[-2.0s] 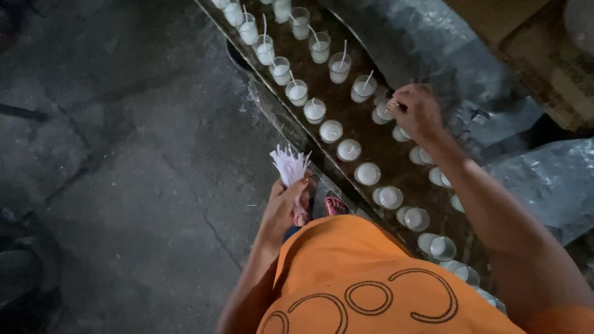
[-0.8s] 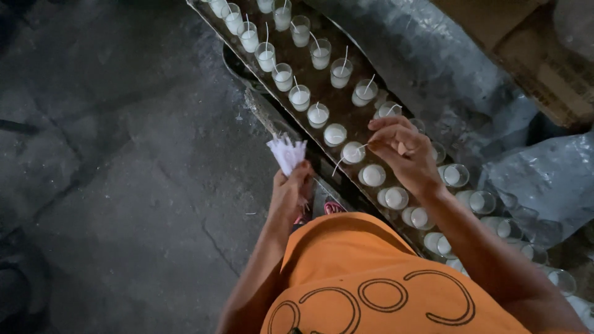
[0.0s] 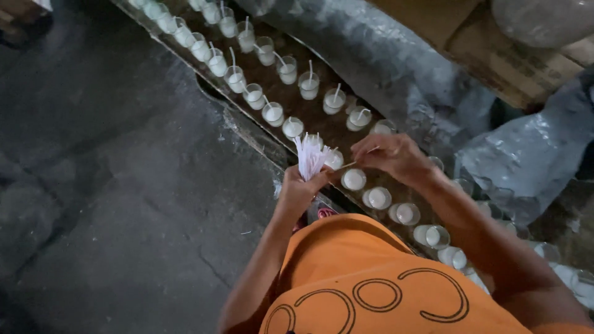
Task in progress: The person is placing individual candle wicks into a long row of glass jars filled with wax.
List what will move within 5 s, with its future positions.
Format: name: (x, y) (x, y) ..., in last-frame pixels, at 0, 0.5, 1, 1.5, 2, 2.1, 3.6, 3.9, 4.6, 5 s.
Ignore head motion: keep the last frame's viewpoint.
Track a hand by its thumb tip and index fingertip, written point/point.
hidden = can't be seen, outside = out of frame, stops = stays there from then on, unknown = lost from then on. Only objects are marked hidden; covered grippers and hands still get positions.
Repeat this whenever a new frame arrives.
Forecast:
bundle of white wicks: (311, 159) (311, 160) (314, 164) (339, 165) (339, 177) (333, 180) (314, 218) (339, 215) (352, 224) (345, 223)
white candle wick: (351, 164) (387, 127) stops
white candle wick: hidden hidden hidden (358, 159) (355, 175) (351, 178) (358, 182) stops
white candle wick: hidden hidden hidden hidden hidden hidden hidden (364, 211) (375, 212) (370, 212)
left hand: (330, 175)/(329, 177) (324, 177)/(324, 177) (326, 179)/(328, 176) (350, 179)/(352, 177) (355, 189)/(352, 190) (350, 193)/(349, 198) (332, 222)/(332, 225) (358, 224)/(357, 233) (364, 232)/(363, 229) (367, 223)/(367, 238)
right hand: (357, 160)/(355, 156) (392, 123)/(394, 125) (383, 129)/(385, 127) (356, 171)/(358, 170) (358, 181)/(358, 179) (354, 186)/(353, 182) (363, 178)/(361, 175) (362, 220)/(360, 216) (374, 221)/(372, 218) (375, 225)/(370, 218)

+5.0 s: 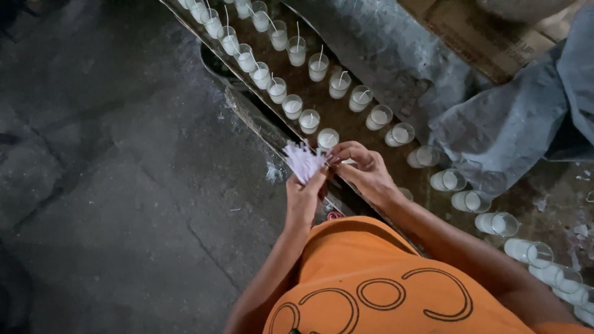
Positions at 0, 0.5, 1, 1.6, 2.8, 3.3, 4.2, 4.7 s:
bundle of white wicks: (304, 163) (312, 161) (306, 160) (306, 165) (321, 165) (326, 164) (341, 165) (342, 165)
white candle wick: (330, 158) (348, 155) (370, 148) (352, 157) stops
white candle wick: hidden hidden hidden hidden (354, 163) (414, 126) (406, 134) (406, 134)
left hand: (325, 165)/(324, 179) (332, 169)/(327, 181) (329, 172)/(321, 182) (317, 178)/(320, 178) (343, 180)/(338, 180) (345, 174)/(342, 181) (356, 176)/(356, 185) (358, 176)/(354, 183)
right hand: (333, 170)/(330, 163) (352, 160)/(351, 155) (371, 146)/(368, 144) (353, 159)/(355, 156) (361, 163)/(361, 160) (422, 121)/(423, 122) (396, 152)/(400, 145) (379, 160)/(377, 158)

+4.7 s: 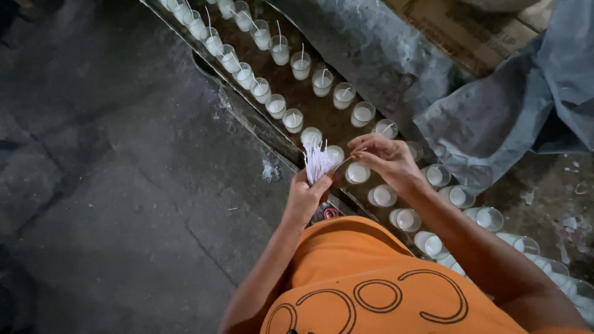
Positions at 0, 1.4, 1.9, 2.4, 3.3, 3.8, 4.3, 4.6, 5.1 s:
bundle of white wicks: (317, 163) (300, 162) (320, 164) (322, 168) (321, 188) (325, 200) (308, 209) (308, 215) (331, 225)
white candle wick: (346, 161) (365, 113) stops
white candle wick: hidden hidden (343, 164) (376, 157) (358, 172) stops
white candle wick: hidden hidden hidden hidden hidden (354, 198) (418, 156) (416, 154) (413, 150)
left hand: (334, 174)/(330, 181) (311, 177)/(314, 184) (334, 177)/(335, 179) (331, 187)/(329, 191) (339, 197)/(338, 202) (342, 216)/(342, 217) (325, 223)/(322, 226) (324, 225)/(325, 233) (346, 233)/(348, 239)
right hand: (355, 157)/(354, 155) (356, 126)/(356, 120) (352, 163)/(351, 162) (382, 155)/(381, 150) (357, 182)/(355, 176) (359, 198)/(358, 192) (424, 154)/(423, 152) (430, 147)/(427, 147) (415, 144)/(416, 144)

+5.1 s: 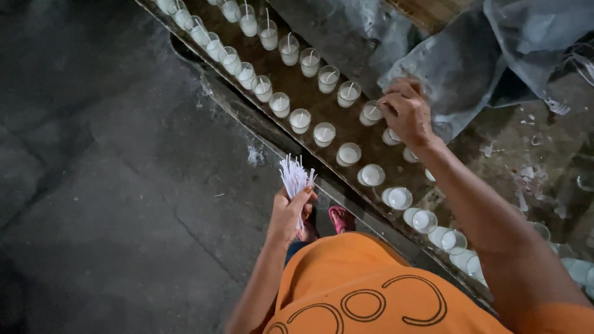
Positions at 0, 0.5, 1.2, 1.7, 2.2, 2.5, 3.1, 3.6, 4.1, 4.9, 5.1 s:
bundle of white wicks: (296, 179) (306, 178) (314, 180) (305, 193) (313, 189) (332, 184) (353, 182) (328, 185) (330, 190) (327, 199) (328, 198)
white candle wick: hidden hidden hidden hidden hidden hidden (379, 181) (383, 192) (383, 194) (386, 181) (381, 180)
left hand: (310, 185)/(313, 193) (323, 185)/(326, 191) (331, 192)/(331, 202) (321, 199)/(321, 206) (331, 199)/(331, 202) (352, 194)/(349, 198) (379, 190)/(376, 192) (356, 193)/(351, 190) (360, 200)/(354, 197) (346, 217)/(340, 216) (343, 210)/(344, 214)
right hand: (378, 102)/(378, 101) (363, 138)/(366, 132) (368, 155)/(365, 152) (364, 148)/(362, 147) (362, 154)/(359, 150) (367, 181)/(363, 174) (383, 188)/(382, 184) (403, 183)/(400, 181) (401, 188)/(398, 182) (391, 178)/(390, 179) (385, 179)/(383, 180)

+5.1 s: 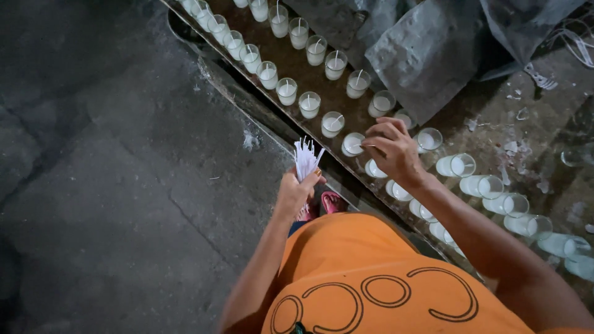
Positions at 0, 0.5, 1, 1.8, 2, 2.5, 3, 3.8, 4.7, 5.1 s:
bundle of white wicks: (306, 161) (309, 159) (326, 160) (308, 149) (316, 149) (327, 141) (318, 147) (299, 152) (315, 143) (308, 146)
white candle wick: hidden hidden (339, 154) (359, 153) (362, 155) (382, 144) (413, 113) (381, 96) stops
white candle wick: hidden hidden hidden hidden hidden hidden hidden hidden (323, 145) (348, 140)
left hand: (320, 172)/(322, 177) (324, 172)/(325, 173) (343, 177)/(339, 173) (334, 162)/(327, 164) (341, 165)/(333, 173) (352, 154)/(344, 167) (338, 159)/(334, 170) (315, 158)/(319, 165) (334, 157)/(330, 159) (329, 154)/(325, 171)
right hand: (364, 144)/(362, 144) (359, 148)/(359, 138) (346, 158)/(344, 158) (381, 141)/(380, 145) (380, 143)/(378, 142) (378, 150)/(374, 138) (415, 114)/(418, 110) (384, 96)/(386, 93) (325, 155)/(327, 150) (343, 148)/(344, 146)

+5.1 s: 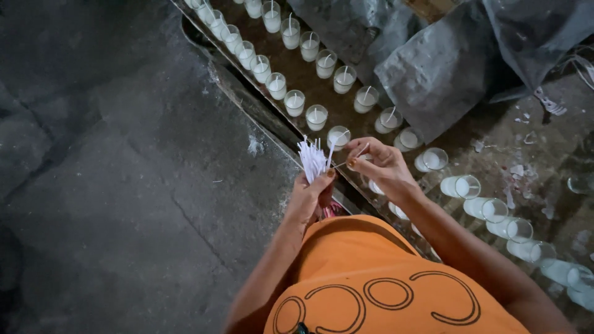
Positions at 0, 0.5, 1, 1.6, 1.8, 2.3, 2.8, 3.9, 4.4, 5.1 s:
bundle of white wicks: (313, 161) (333, 169) (320, 170) (322, 163) (334, 140) (327, 144) (341, 146) (329, 164) (342, 172) (337, 168)
white candle wick: (354, 158) (401, 152) (419, 135) (420, 135) (382, 143) (388, 149) (432, 134) (411, 133) stops
left hand: (333, 170)/(328, 187) (355, 182)/(347, 191) (338, 178)/(329, 193) (345, 172)/(337, 183) (365, 158)/(356, 156) (346, 160)/(347, 163) (358, 158)/(349, 170) (323, 158)/(347, 164) (353, 205)/(358, 184) (345, 193)/(349, 186)
right hand: (348, 165)/(349, 163) (412, 153)/(412, 151) (424, 133)/(426, 133) (424, 130)/(426, 126) (393, 151)/(392, 147) (474, 111)/(471, 112) (422, 136)/(417, 137) (407, 138)/(412, 134) (352, 174)/(347, 164) (333, 169)/(327, 149)

